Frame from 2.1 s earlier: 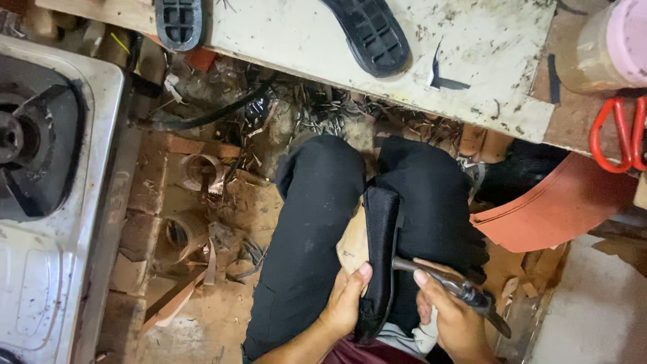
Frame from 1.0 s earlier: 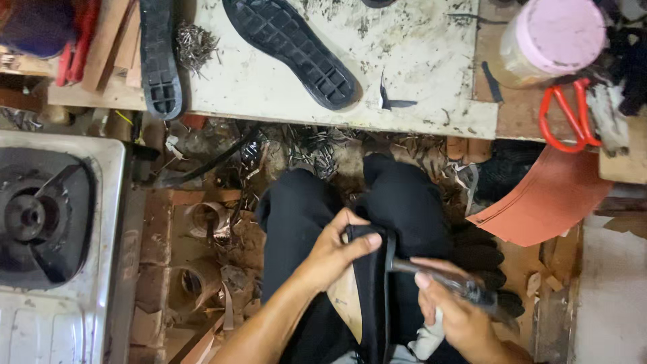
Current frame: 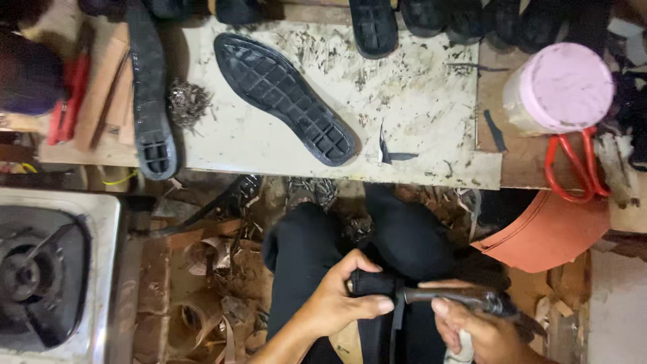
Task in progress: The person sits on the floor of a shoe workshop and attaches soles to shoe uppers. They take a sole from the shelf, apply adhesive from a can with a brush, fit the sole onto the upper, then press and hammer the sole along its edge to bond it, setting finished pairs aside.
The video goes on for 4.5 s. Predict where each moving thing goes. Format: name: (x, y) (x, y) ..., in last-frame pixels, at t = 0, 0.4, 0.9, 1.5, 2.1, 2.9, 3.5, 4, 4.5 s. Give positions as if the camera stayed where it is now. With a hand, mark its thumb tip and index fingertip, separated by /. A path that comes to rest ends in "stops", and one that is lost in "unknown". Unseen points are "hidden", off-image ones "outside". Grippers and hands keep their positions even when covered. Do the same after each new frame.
black shoe with sole on wooden last: (372, 318) outside outside outside (368, 321) (373, 314) (374, 319) (374, 320) (367, 323)
hammer with white-wrapped handle: (467, 315) outside outside hidden outside outside outside outside outside
left hand: (390, 305)/(376, 277) outside outside outside (360, 331)/(381, 320) (365, 329)/(372, 306) (370, 338)/(377, 312) (370, 346)/(378, 316) outside/(320, 314)
right hand: (440, 302)/(425, 291) outside outside outside outside/(432, 358) (443, 362)/(433, 352) (422, 338)/(418, 343) (426, 293)/(421, 284) (431, 356)/(443, 302)

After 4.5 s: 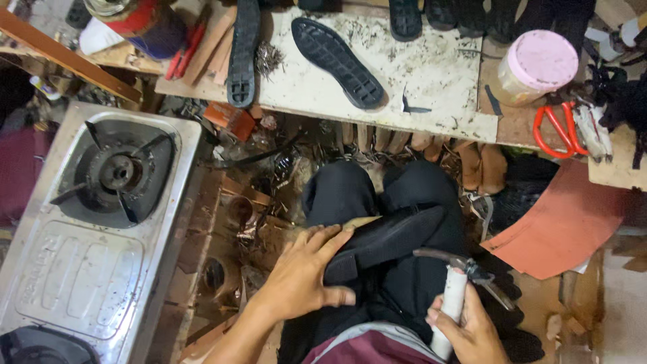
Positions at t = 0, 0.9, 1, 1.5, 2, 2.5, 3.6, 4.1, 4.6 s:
black shoe with sole on wooden last: (382, 241) (384, 222) (382, 220) (389, 219) (389, 223) (385, 228) (381, 278) (369, 283) (355, 272)
hammer with white-wrapped handle: (454, 295) (561, 357) (440, 269) (498, 302) (599, 361) (550, 166) (532, 154) stops
left hand: (350, 292)/(344, 229) (344, 224)/(340, 205) (344, 224)/(341, 201) (371, 220)/(387, 186) (370, 225)/(385, 191) (394, 269)/(377, 193) (343, 268)/(342, 231) (327, 256)/(326, 234) (301, 244)/(311, 216)
right hand: (435, 316)/(449, 272) (432, 297)/(437, 279) (427, 295)/(427, 281) (564, 360)/(583, 307) (511, 339)/(501, 306) (537, 192)/(562, 160) (420, 291)/(409, 271) (396, 308)/(394, 270) (384, 334)/(390, 268)

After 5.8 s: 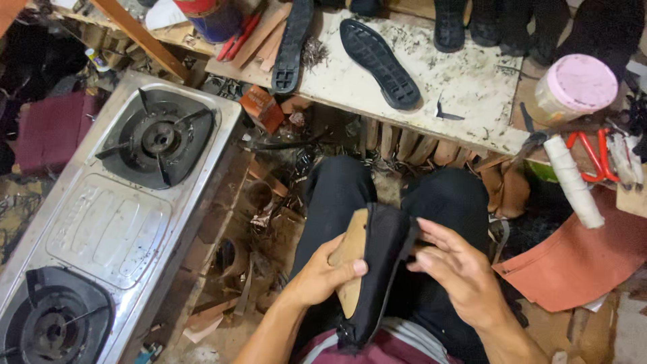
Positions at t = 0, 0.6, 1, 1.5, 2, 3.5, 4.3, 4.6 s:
black shoe with sole on wooden last: (372, 271) (379, 277) (382, 264) (362, 241) (342, 217) (397, 265) (402, 255) (402, 255)
left hand: (366, 270)/(374, 234) (378, 275)/(377, 241) (376, 267)/(365, 233) (342, 234)/(338, 206) (309, 218)/(313, 194) (344, 228)/(338, 199) (364, 254)/(359, 214) (363, 256)/(359, 214)
right hand: (426, 257)/(421, 224) (423, 250)/(418, 226) (416, 242)/(417, 210) unknown

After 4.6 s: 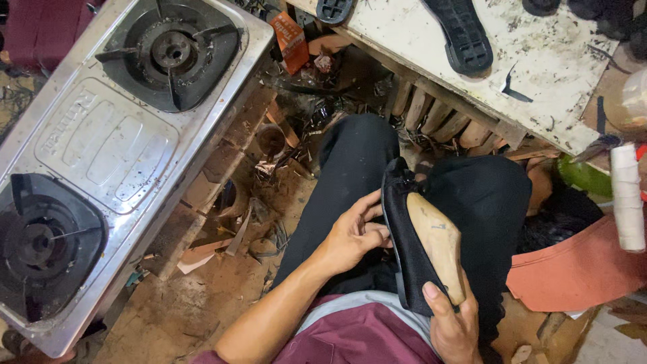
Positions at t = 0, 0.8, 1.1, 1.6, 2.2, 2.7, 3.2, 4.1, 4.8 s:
black shoe with sole on wooden last: (422, 243) (383, 254) (369, 236) (413, 198) outside outside outside stops
black soleless upper on wooden last: outside outside outside outside outside outside outside (415, 144) (361, 224)
left hand: (381, 235)/(385, 190) (365, 221)/(368, 211) (360, 217)/(364, 206) (380, 174)/(373, 135) (403, 149)/(412, 131) (405, 118)/(404, 119) (404, 134)/(408, 130) (370, 154)/(375, 124) (364, 210)/(356, 195)
right hand: (432, 287)/(434, 256) (390, 309)/(412, 278) (380, 272)/(382, 246) (436, 221)/(460, 181) outside outside outside (485, 134)/(442, 107) (423, 199)/(412, 185)

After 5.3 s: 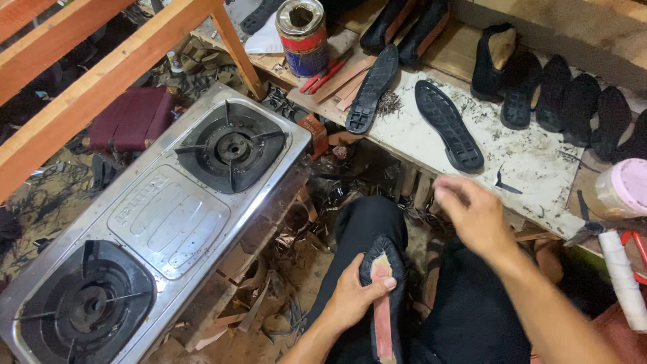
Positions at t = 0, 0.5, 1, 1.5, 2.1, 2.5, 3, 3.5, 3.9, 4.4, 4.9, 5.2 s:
black soleless upper on wooden last: (382, 298) (383, 297) (387, 296) (374, 311) (404, 324) (420, 345) (426, 349) (432, 348) (438, 355) outside outside outside
black rubber sole: (448, 125) (448, 125) (456, 116) (518, 265) (518, 355) outside outside outside outside outside outside outside
left hand: (392, 280)/(373, 256) (390, 281)/(383, 263) (398, 281)/(375, 255) (378, 293)/(369, 265) (425, 307)/(421, 280) (439, 323)/(427, 284) (420, 300)/(441, 292) (424, 307)/(441, 294) (439, 330)/(441, 300) (426, 327)/(430, 309) (416, 333)/(419, 317) (412, 347)/(415, 329)
right hand: (438, 194)/(437, 181) (463, 130)/(466, 109) (471, 129)/(465, 118) (569, 295)/(530, 265) (518, 356)/(512, 345) outside outside outside/(453, 362) outside outside outside outside

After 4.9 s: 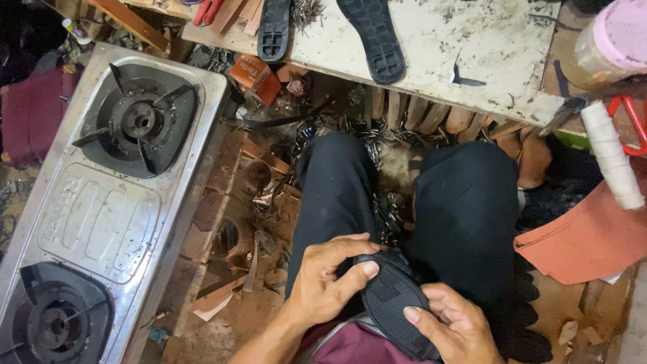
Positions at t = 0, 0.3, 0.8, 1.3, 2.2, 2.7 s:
black soleless upper on wooden last: (399, 293) (396, 299) (390, 301) (381, 302) (387, 306) (421, 242)
black rubber sole: (401, 313) (399, 318) (392, 316) (378, 322) (381, 331) (430, 276)
left hand: (374, 267)/(377, 249) (371, 282)/(373, 262) (355, 280)/(361, 263) (352, 292)/(351, 276) (357, 307)/(349, 292) (379, 294)/(372, 268)
right hand: (412, 313)/(408, 300) (407, 317)/(404, 304) (399, 315)/(407, 317) (382, 321)/(387, 314) (400, 335)/(400, 326) (456, 278)/(465, 236)

